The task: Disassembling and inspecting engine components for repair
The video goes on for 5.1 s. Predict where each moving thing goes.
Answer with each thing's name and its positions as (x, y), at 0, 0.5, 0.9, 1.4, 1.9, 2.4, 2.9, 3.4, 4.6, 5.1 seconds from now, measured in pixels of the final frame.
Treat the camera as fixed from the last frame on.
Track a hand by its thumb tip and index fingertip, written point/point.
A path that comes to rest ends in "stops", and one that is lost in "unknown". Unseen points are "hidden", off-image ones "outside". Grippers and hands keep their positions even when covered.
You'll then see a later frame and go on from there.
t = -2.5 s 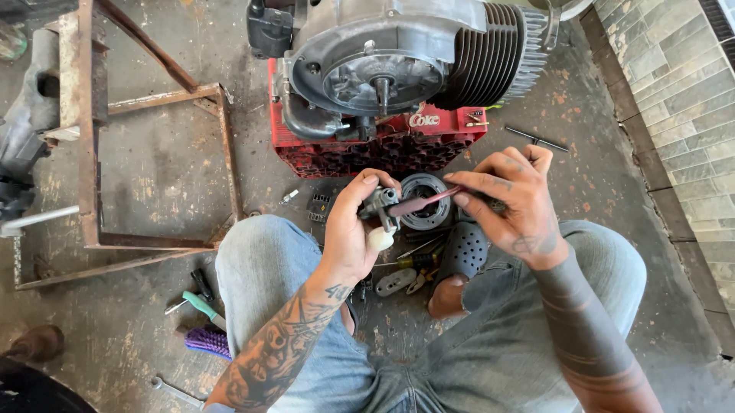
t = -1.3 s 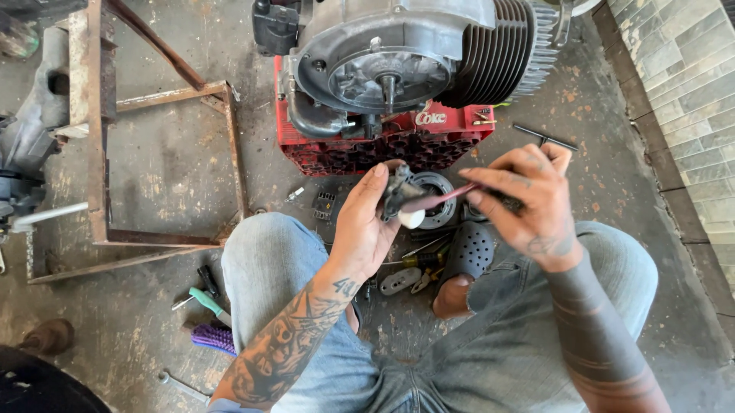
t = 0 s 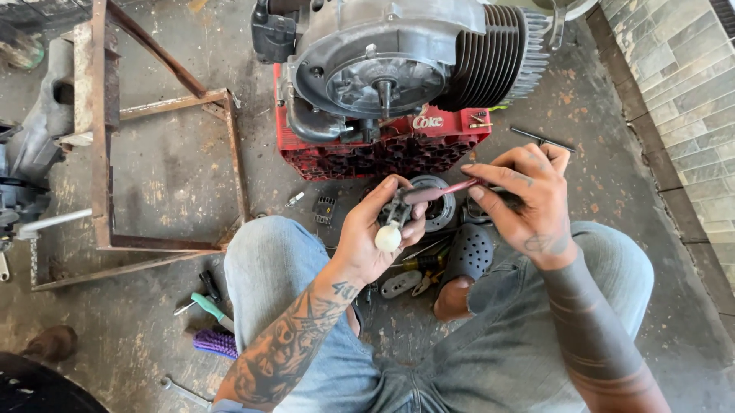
red-handled flat brush tool: (446, 190) (450, 203) (448, 192) (447, 201) (451, 210) (451, 209) (473, 188) (425, 253) (408, 240) (408, 240)
carburetor top cover with white float: (394, 218) (392, 226) (399, 223) (412, 235) (407, 230) (406, 229) (367, 197) (315, 222) (364, 250) (365, 249)
left hand: (388, 181)/(409, 189) (395, 186)/(413, 193) (396, 187)/(408, 192) (402, 192)/(415, 198) (401, 191)/(414, 198) (396, 191)/(406, 195) (360, 192)/(362, 175) (316, 211)/(314, 203) (364, 267)/(365, 225) (362, 261)/(357, 220)
right hand: (467, 188)/(464, 172) (472, 192)/(466, 173) (472, 191)/(466, 175) (474, 198)/(465, 186) (474, 204)/(469, 188) (476, 208)/(469, 197) (496, 193)/(496, 183) (442, 259)/(436, 252) (366, 255)/(361, 237) (372, 252)/(365, 242)

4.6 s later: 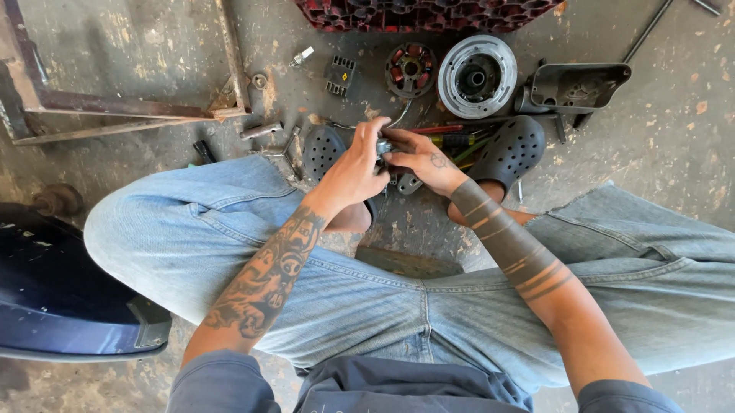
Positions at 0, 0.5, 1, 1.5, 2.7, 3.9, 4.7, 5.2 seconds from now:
carburetor top cover with white float: (382, 151) (383, 150) (395, 152) (404, 167) (404, 163) hidden hidden hidden
grey metal carburetor body: (380, 170) (380, 170) (380, 170) (380, 170) (380, 170) (380, 170) (389, 159) (375, 154)
left hand: (380, 173)/(386, 120) (378, 166)/(376, 111) (360, 144)/(351, 110) (349, 144)/(337, 114) (354, 154)/(337, 119) (357, 158)/(340, 124) (352, 166)/(336, 134) (362, 138)/(355, 134)
right hand: (383, 157)/(379, 131) (392, 154)/(384, 137) (402, 162)/(405, 140) (404, 174)/(412, 159) (398, 171)/(413, 155) (394, 179)/(406, 150) (382, 178)/(402, 148) (373, 163)/(395, 149)

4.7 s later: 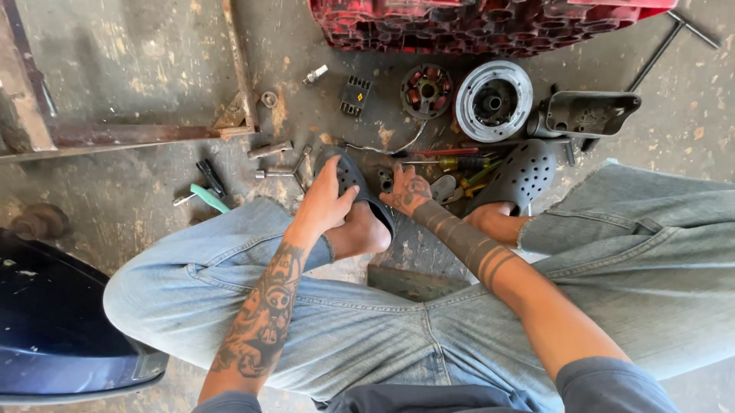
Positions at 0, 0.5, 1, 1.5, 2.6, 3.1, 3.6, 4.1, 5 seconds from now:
carburetor top cover with white float: hidden hidden hidden (400, 168) (436, 205) (364, 160) (340, 127) (396, 145) (387, 151)
grey metal carburetor body: (388, 179) (381, 178) (379, 174) (379, 190) (376, 302) (333, 239) (340, 151) (400, 140) (386, 137)
small metal screw: hidden hidden hidden hidden hidden hidden hidden (490, 118) (469, 124)
left hand: (356, 190)/(338, 157) (367, 163)/(357, 156) (400, 169)/(378, 153) (388, 169)/(368, 136) (394, 235)/(364, 155) (338, 209)/(345, 137) (315, 146)/(342, 120) (378, 149)/(384, 139) (364, 165)/(370, 143)
right hand: (379, 196)/(398, 166) (376, 186)/(396, 171) (379, 180)/(398, 140) (382, 216)/(398, 125) (418, 247)/(442, 207) (579, 142)/(580, 107) (552, 117)/(548, 115) (486, 122)/(487, 114) (466, 129)/(472, 121)

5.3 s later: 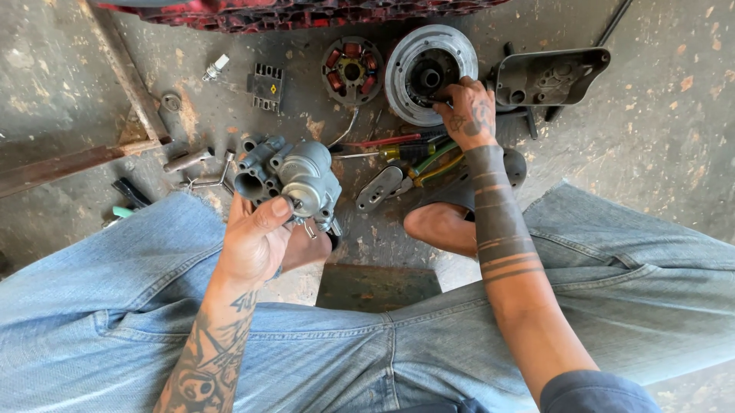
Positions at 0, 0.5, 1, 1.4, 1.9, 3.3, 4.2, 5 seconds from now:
carburetor top cover with white float: (309, 184) (309, 183) (309, 181) (313, 181) (313, 181) (310, 173) (388, 259) (441, 293)
grey metal carburetor body: (287, 181) (288, 182) (287, 182) (292, 180) (292, 181) (291, 176) (358, 260) (383, 294)
small metal screw: hidden hidden hidden hidden hidden hidden (599, 143) outside
left hand: (283, 207)/(290, 169) (288, 207)/(284, 157) (287, 205)/(283, 147) (291, 204)/(293, 152) (290, 203)/(286, 153) (289, 197)/(299, 155) (342, 279)/(363, 225) (422, 345)/(350, 234)
right hand: (435, 107)/(441, 98) (436, 90)/(448, 102) (455, 92)/(453, 85) (430, 102)/(422, 88) (429, 109)/(427, 90) (463, 83)/(466, 74) (593, 177)/(629, 136) outside

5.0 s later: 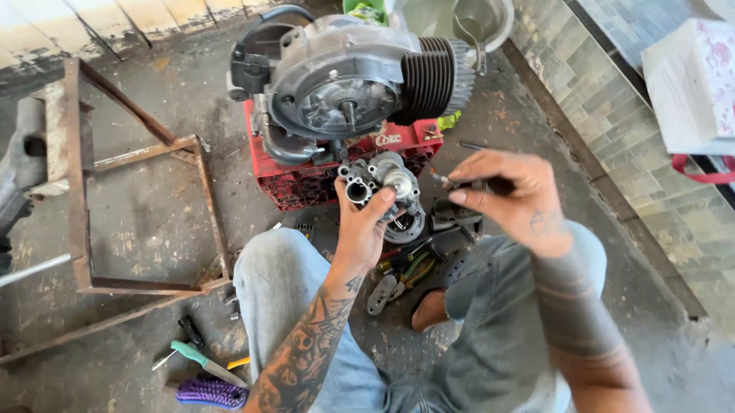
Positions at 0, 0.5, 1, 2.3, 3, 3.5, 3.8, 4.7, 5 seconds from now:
carburetor top cover with white float: (395, 179) (380, 176) (371, 169) (365, 193) (369, 189) (376, 191) (373, 186) (368, 187) (374, 184)
grey metal carburetor body: (377, 186) (360, 185) (347, 179) (348, 200) (353, 201) (360, 203) (357, 199) (352, 201) (357, 196)
small metal screw: (441, 179) (405, 193) (394, 180) hidden hidden (391, 196) (389, 191) (381, 191) (389, 188)
left hand: (392, 191)/(363, 173) (382, 185)/(342, 172) (383, 184)/(324, 172) (372, 195)/(328, 193) (367, 190)/(342, 197) (374, 190)/(345, 194) (370, 189)/(343, 193) (365, 192)/(337, 197) (373, 189)/(347, 193)
right hand: (449, 199)/(455, 182) (413, 200)/(413, 193) (405, 180)/(401, 173) (389, 202)/(388, 195) (395, 193)/(392, 182) (394, 198)/(395, 188) (393, 193)/(391, 188) (383, 191)/(386, 186) (392, 190)/(391, 184)

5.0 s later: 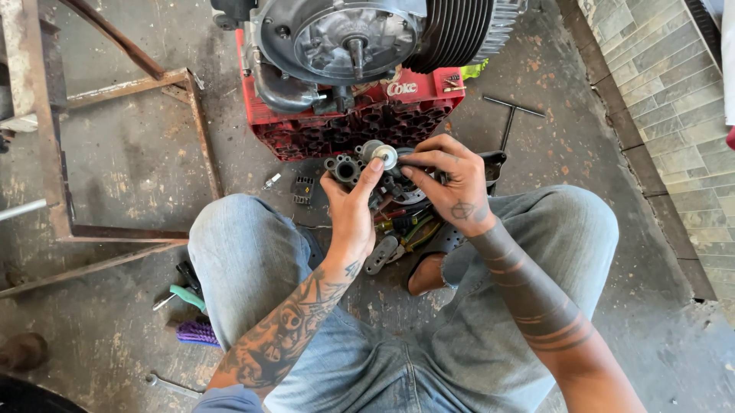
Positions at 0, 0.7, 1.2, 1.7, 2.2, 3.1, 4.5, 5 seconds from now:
carburetor top cover with white float: (381, 156) (385, 155) (388, 160) (393, 176) (378, 221) (380, 228) (368, 221) (364, 213)
grey metal carburetor body: (361, 169) (363, 169) (366, 171) (370, 183) (362, 224) (366, 228) (352, 222) (349, 214)
left hand: (380, 163)/(349, 163) (385, 162)/(349, 160) (388, 166)/(351, 164) (397, 181)/(357, 176) (382, 223)/(347, 219) (378, 227)/(357, 220) (362, 219)/(344, 214) (362, 212)/(340, 204)
right hand: (404, 168)/(403, 160) (405, 167)/(407, 160) (403, 174)/(413, 166) (410, 188)/(415, 183) (391, 228)/(397, 224) (428, 200)/(428, 188) stops

